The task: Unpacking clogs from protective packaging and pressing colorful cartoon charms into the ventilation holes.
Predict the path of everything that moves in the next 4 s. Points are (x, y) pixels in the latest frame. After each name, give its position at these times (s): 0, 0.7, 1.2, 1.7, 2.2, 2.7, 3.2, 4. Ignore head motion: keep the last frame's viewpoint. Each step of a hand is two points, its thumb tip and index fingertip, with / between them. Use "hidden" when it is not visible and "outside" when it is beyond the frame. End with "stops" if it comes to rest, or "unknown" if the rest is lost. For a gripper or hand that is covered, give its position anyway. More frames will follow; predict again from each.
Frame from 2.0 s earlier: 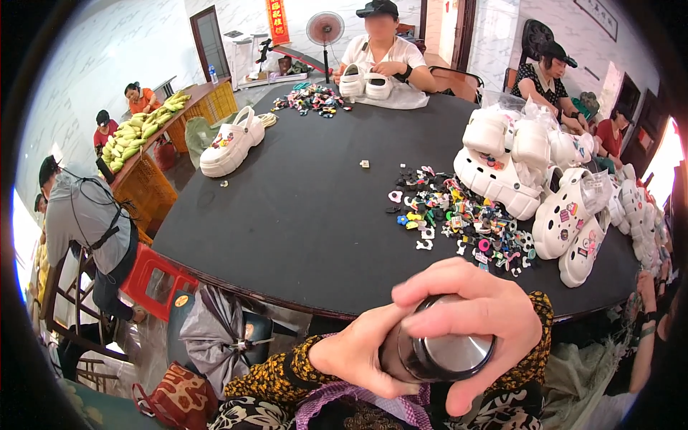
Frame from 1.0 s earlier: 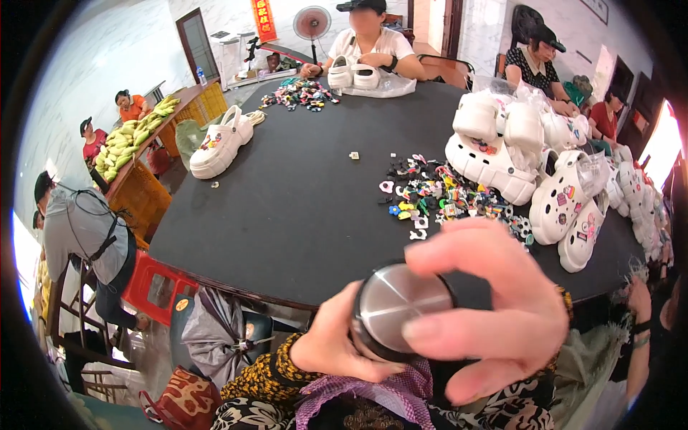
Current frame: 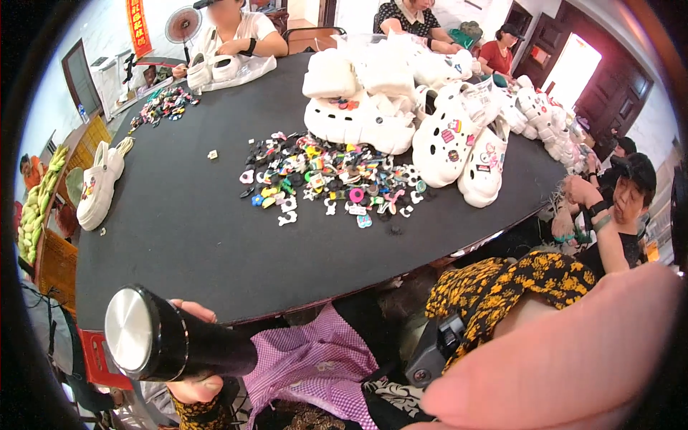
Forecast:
black thermos with steel lid: (181, 342) (102, 313) (56, 264) (57, 236) (64, 229) (72, 229) (72, 234) (74, 226)
left hand: (220, 379)/(171, 292) (172, 347)/(129, 287) (70, 256)/(57, 252) (66, 225)/(56, 228) (71, 220)/(61, 226) (73, 225)/(65, 230) (73, 222)/(73, 224) (165, 291)/(163, 276)
right hand: (490, 320)/(448, 331) (306, 332)/(259, 346) (306, 278)/(271, 272) (346, 250)/(332, 246) (350, 254)/(337, 248) (350, 260)/(333, 254) (340, 259)/(319, 251) (408, 229)/(391, 213)

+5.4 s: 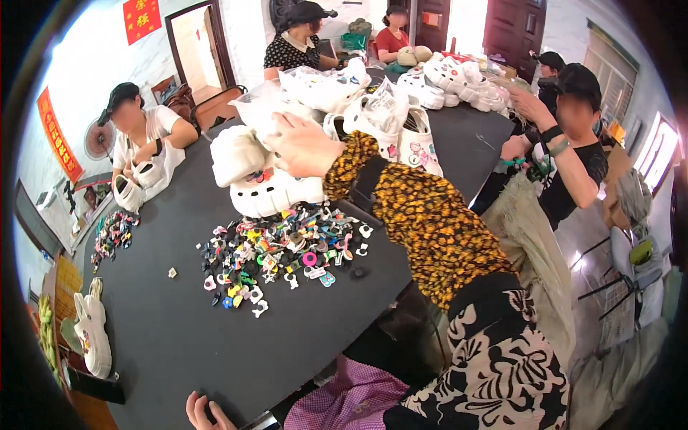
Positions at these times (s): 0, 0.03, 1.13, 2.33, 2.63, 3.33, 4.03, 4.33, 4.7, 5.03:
green woven sack: (532, 253) (532, 253) (532, 253) (499, 312) (522, 311) (505, 336) (486, 348) (483, 350) (482, 346) (487, 351)
left hand: (209, 401)/(203, 397) (209, 401)/(203, 397) (205, 402)/(199, 397) (205, 402)/(199, 395) (261, 407)/(255, 393) (420, 393)/(419, 381) (428, 401)/(427, 391) (424, 406)/(419, 402) (425, 405)/(424, 397) (427, 405)/(430, 391)
right hand: (278, 157)/(268, 138) (278, 157)/(269, 138) (461, 204)/(457, 197) (515, 301)/(516, 301) (466, 342)/(465, 341) (460, 348)/(458, 349) (517, 326)/(516, 330) (497, 309)/(502, 287) (550, 288)/(556, 283) (510, 293)/(511, 285)

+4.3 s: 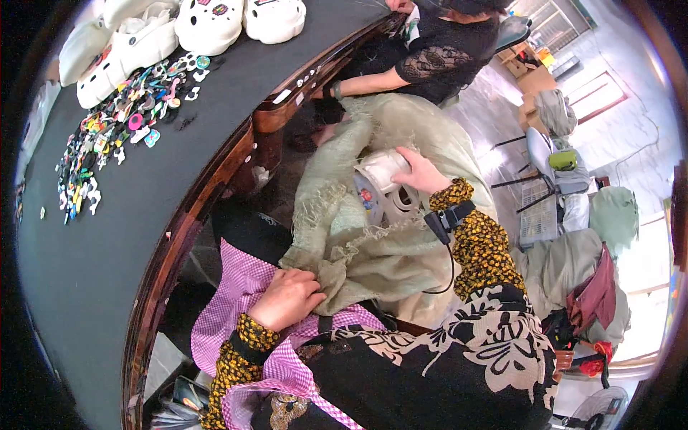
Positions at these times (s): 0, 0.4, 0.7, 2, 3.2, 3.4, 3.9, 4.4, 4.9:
green woven sack: (382, 220) (382, 218) (385, 220) (431, 270) stops
pair of white clogs with charms: (385, 188) (385, 188) (385, 188) hidden (81, 300) (83, 292) (77, 282) (77, 285) (81, 272)
clear plastic bag: (383, 181) (383, 181) (383, 181) (79, 47) (67, 332) (70, 321) (69, 304) (66, 313) (67, 324)
left hand: (321, 297)/(314, 293) (321, 296)/(318, 286) (323, 296)/(322, 277) (232, 308)/(132, 203) (104, 346)/(67, 343) (107, 353)/(72, 348) unknown
right hand: (395, 172)/(399, 148) (460, 159)/(468, 155) (410, 153)/(411, 147) unknown

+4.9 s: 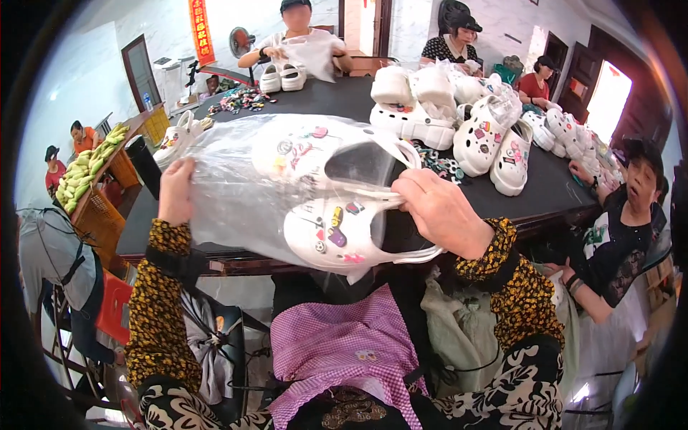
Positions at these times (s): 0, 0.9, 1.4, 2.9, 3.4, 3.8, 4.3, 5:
pair of white clogs with charms: (344, 191) (382, 177) (309, 192) (288, 172) (294, 181) stops
clear plastic bag: (258, 188) (248, 230) stops
left hand: (197, 156)/(203, 159) (194, 175)/(183, 155) (251, 214)/(250, 193) (258, 176)/(275, 163) (267, 175)/(275, 159) (273, 168)/(275, 156) (278, 165)/(280, 157) (280, 164)/(279, 158)
right hand: (415, 203)/(404, 190) (439, 194)/(441, 178) (301, 221)/(310, 189) (351, 268)/(339, 261) (405, 228)/(396, 223) (441, 184)/(437, 176) (431, 172)/(425, 168) (421, 179)/(417, 175)

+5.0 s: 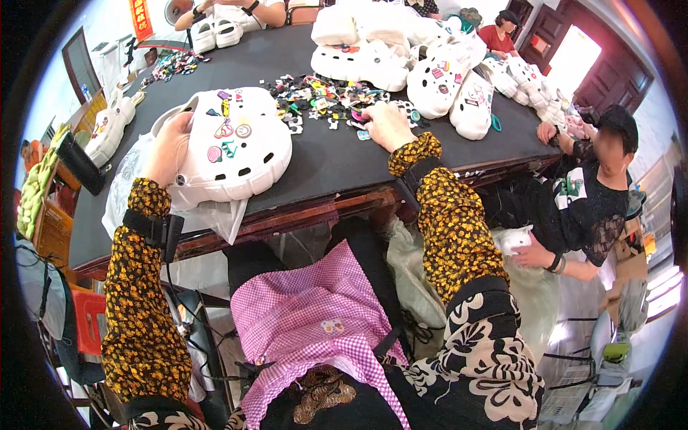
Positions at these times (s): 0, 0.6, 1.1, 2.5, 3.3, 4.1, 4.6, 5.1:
pink cartoon charm: hidden (367, 112) (242, 139) (226, 151) (233, 159) (237, 156) (242, 143) (242, 143)
left hand: (205, 127)/(205, 121) (203, 128)/(201, 120) (209, 128)/(205, 120) (202, 119)/(194, 108) (231, 146)/(226, 149) (228, 148)/(220, 155) (183, 115)/(183, 122) (207, 121)/(210, 121)
right hand: (369, 124)/(365, 119) (372, 110)/(367, 108) (271, 132)/(260, 123) (259, 145)/(258, 139) (273, 164)/(260, 152) (269, 166)/(256, 152) (344, 102)/(328, 98) (341, 81)/(331, 79)

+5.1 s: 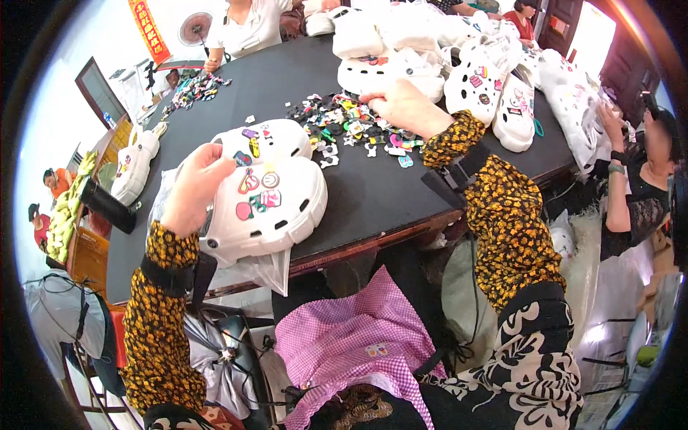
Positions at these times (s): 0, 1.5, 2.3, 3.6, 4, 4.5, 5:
small dark cartoon charm: hidden hidden (319, 114) (276, 131) (273, 133) (270, 140) (271, 146)
left hand: (232, 162)/(236, 159) (230, 183)/(236, 175) (232, 184)/(241, 173) (237, 180)/(243, 172) (237, 180)/(241, 171) (238, 183)/(241, 176) (237, 187)/(242, 178)
right hand: (373, 102)/(362, 99) (340, 153)/(334, 148) (325, 114)/(317, 117) (285, 126)/(281, 123) (283, 129)/(282, 130) (292, 143)/(280, 145) (302, 145)/(277, 150)

